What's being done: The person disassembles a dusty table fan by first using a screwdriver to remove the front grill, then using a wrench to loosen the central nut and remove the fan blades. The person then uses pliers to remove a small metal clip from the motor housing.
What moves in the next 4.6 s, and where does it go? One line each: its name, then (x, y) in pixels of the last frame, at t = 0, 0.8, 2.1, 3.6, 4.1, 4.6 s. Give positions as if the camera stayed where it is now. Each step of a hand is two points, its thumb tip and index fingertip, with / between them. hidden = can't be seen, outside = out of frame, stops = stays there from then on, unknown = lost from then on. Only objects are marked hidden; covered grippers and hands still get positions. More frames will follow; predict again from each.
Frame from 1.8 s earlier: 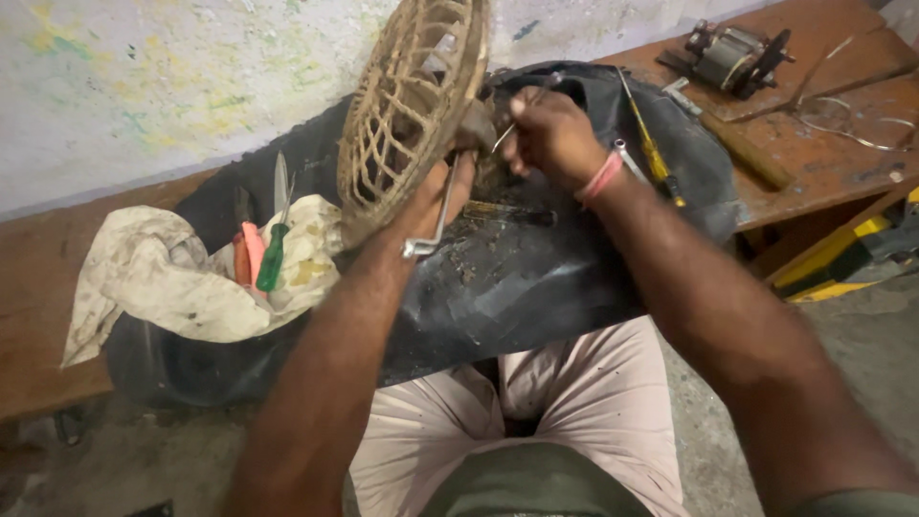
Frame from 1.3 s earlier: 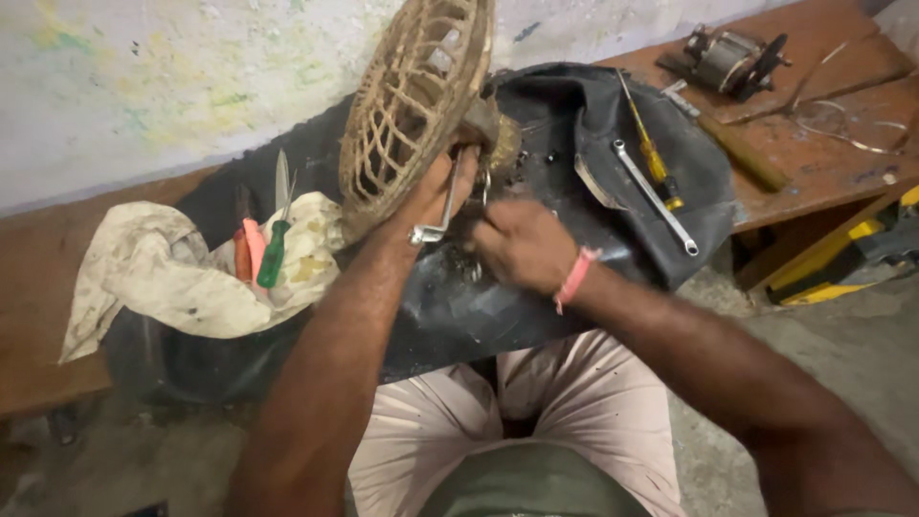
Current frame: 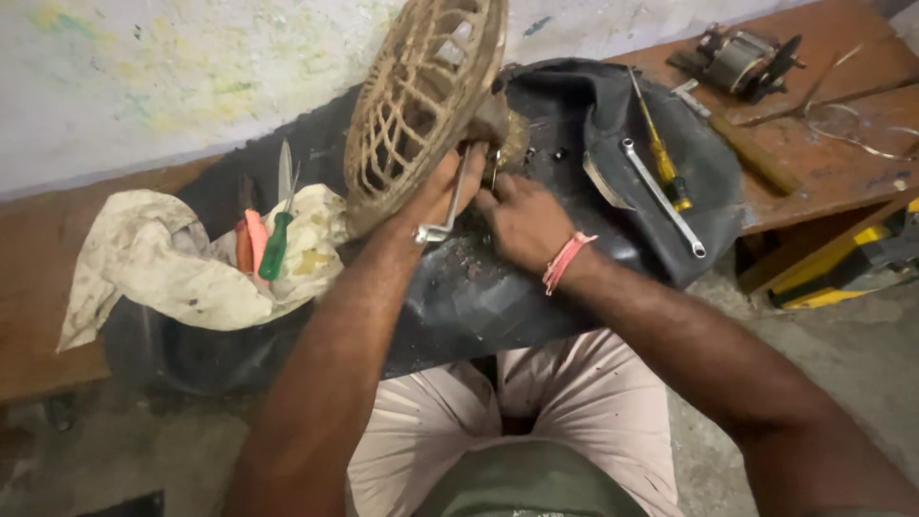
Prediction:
small combination wrench: (495, 175) (546, 123) (544, 127) (541, 127) (490, 173) (549, 135)
right hand: (491, 217)/(484, 199) (528, 114)/(528, 128) (550, 106)/(537, 122) (534, 116)/(530, 129) (493, 224)/(484, 212) (555, 125)/(544, 140)

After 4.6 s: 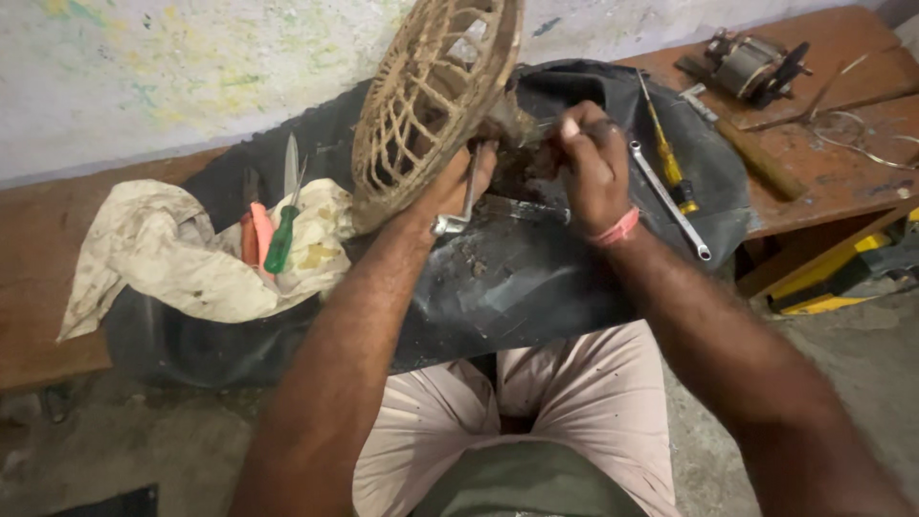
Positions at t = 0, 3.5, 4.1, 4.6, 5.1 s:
small combination wrench: (563, 136) (561, 163) (497, 172) (556, 178) (528, 181)
right hand: (569, 127)/(557, 141) (544, 166)/(539, 171) (495, 213)/(490, 199) (541, 177)/(536, 177) (528, 161)/(526, 163)

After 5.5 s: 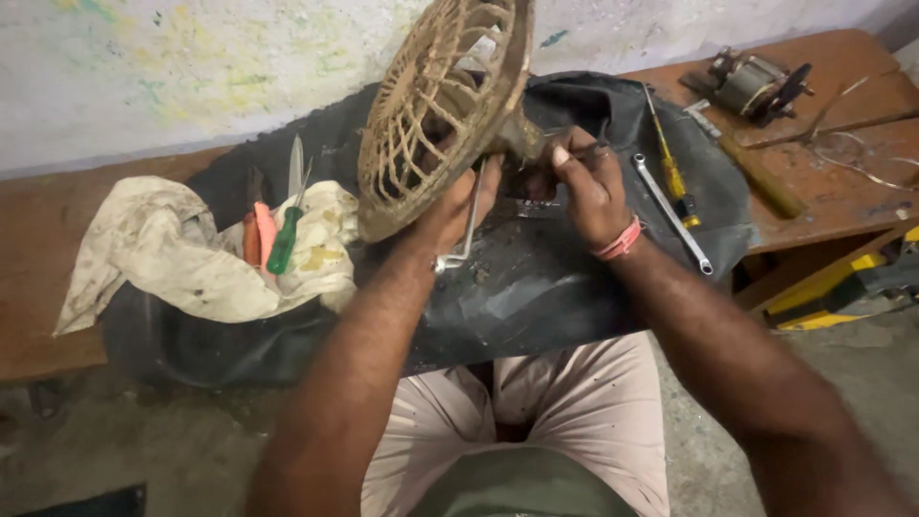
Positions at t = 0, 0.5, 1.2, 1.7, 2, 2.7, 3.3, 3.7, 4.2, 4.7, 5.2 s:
long offset ring spanner: (472, 211) (464, 216) (459, 237) stops
small combination wrench: (570, 157) (502, 182) (574, 155) (507, 186) (509, 188) (586, 164) (566, 135) (499, 206) (575, 175) (575, 149) (511, 187)
right hand: (559, 150)/(548, 161) (495, 236)/(488, 221) (573, 147)/(554, 155) (507, 212)/(506, 205) (498, 234)/(494, 215) (585, 147)/(566, 160) (557, 129)/(547, 145) (500, 229)/(507, 222) (554, 165)/(553, 172) (550, 142)/(541, 157) (510, 234)/(513, 222)

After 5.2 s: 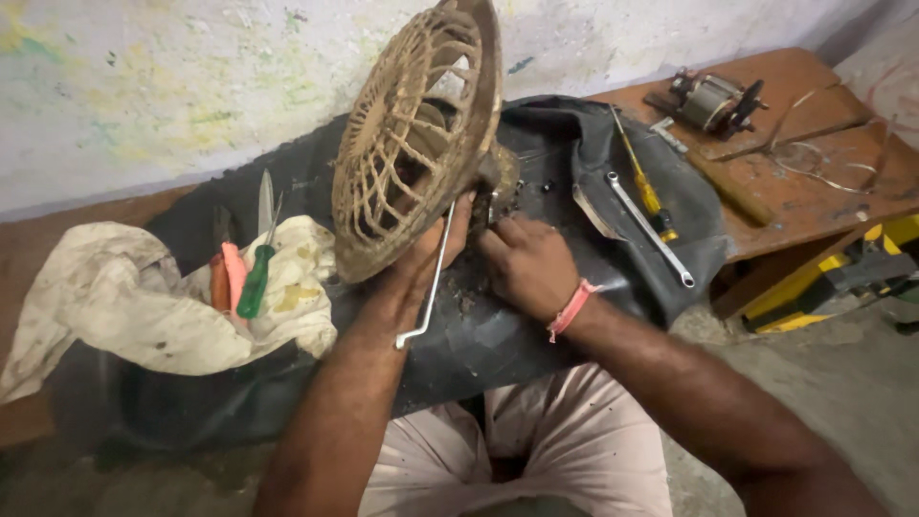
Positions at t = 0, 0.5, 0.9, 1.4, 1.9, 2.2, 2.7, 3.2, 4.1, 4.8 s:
long offset ring spanner: (438, 269) (420, 283) (424, 281) (428, 269) (435, 268) (440, 267) (468, 288) (542, 327) (613, 219) (588, 221)
small combination wrench: (490, 215) (565, 191) (624, 172) stops
left hand: (468, 196)/(459, 164) (470, 193)/(460, 157) (469, 191)/(466, 160) (467, 193)/(463, 164) (468, 194)/(462, 163) (468, 195)/(461, 164) (466, 197)/(464, 168) (471, 225)/(466, 210) (495, 198)/(440, 163) (484, 205)/(447, 165)
right hand: (491, 262)/(494, 249) (607, 161)/(616, 153) (490, 208)/(494, 180) (491, 204)/(503, 187) (491, 200)/(503, 186) (493, 204)/(497, 189) (531, 199)/(542, 190) (539, 199)/(541, 200) (556, 195)/(560, 162) (547, 204)/(547, 190)

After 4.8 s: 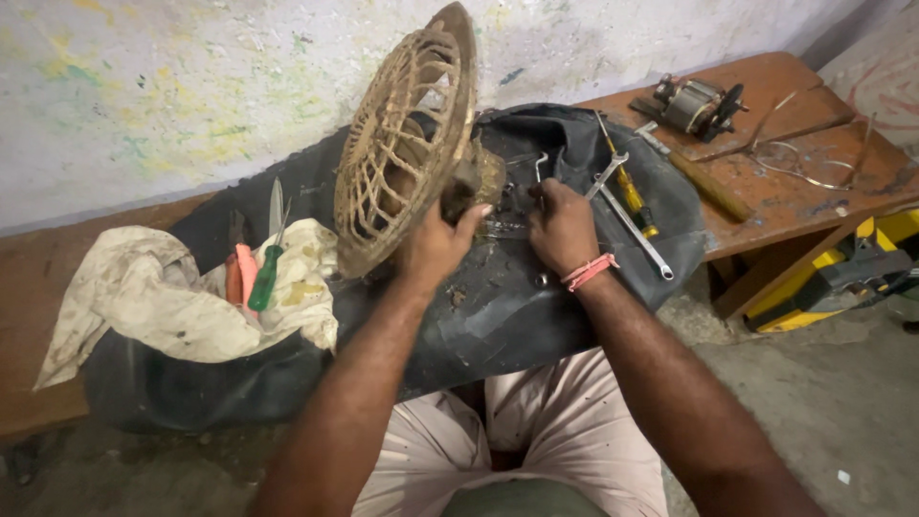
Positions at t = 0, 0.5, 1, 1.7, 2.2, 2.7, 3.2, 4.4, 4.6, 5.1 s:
dusty round fan grill: (406, 142) (408, 141) (408, 128) (362, 94) (373, 118) (363, 119) (348, 120) (354, 107) stops
fan motor with beige blades: (480, 174) (480, 174) (474, 172) (442, 166) (449, 175) (445, 177) (446, 174) (431, 154) (447, 168) (447, 168)
left hand: (477, 209)/(443, 173) (481, 256)/(472, 220) (457, 168)/(420, 106) (378, 128)/(355, 74) (379, 175)/(353, 132) (372, 189)/(345, 147) (354, 202)/(326, 156) (329, 166)/(301, 122) (337, 164)/(307, 119) (342, 165)/(314, 118)
right hand: (537, 207)/(537, 195) (531, 205)/(538, 187) (452, 225)/(484, 122) (447, 219)/(466, 134) (460, 140)/(472, 116) (471, 148)/(473, 141) (477, 187)/(489, 181) (433, 210)/(449, 163) (394, 206)/(409, 170) (384, 196)/(402, 171)

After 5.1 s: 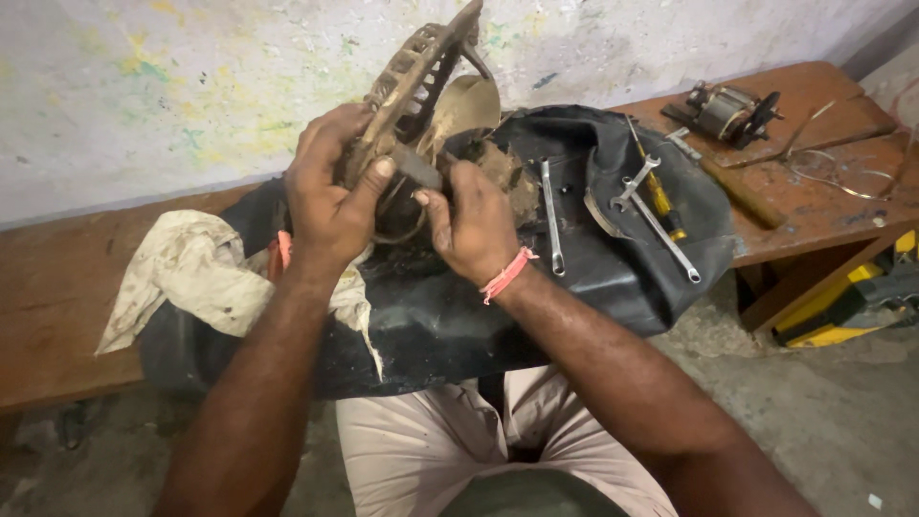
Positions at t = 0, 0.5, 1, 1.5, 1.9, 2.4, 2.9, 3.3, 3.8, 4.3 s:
dusty round fan grill: (408, 103) (413, 105) (411, 107) (411, 110) (412, 110) (419, 129) (292, 121) (252, 139) (242, 138) (217, 118)
fan motor with beige blades: (485, 161) (485, 161) (485, 161) (485, 161) (483, 176) (468, 189) (545, 167) (536, 160) (531, 154) (509, 141)
left hand: (388, 158)/(366, 114) (393, 154)/(370, 112) (390, 160)/(371, 115) (392, 169)/(374, 123) (398, 168)/(377, 126) (397, 194)/(379, 146) (200, 130)/(213, 128) (167, 176)/(154, 155) (200, 179)/(165, 172) (148, 214)/(116, 180)
right hand: (423, 189)/(442, 166) (425, 195)/(446, 191) (425, 199)/(432, 215) (438, 198)/(429, 215) (472, 107)/(487, 106) (488, 175)/(492, 168) (627, 163)/(614, 174) (620, 164)/(609, 168) (612, 169)/(601, 182) (558, 186)/(553, 206)

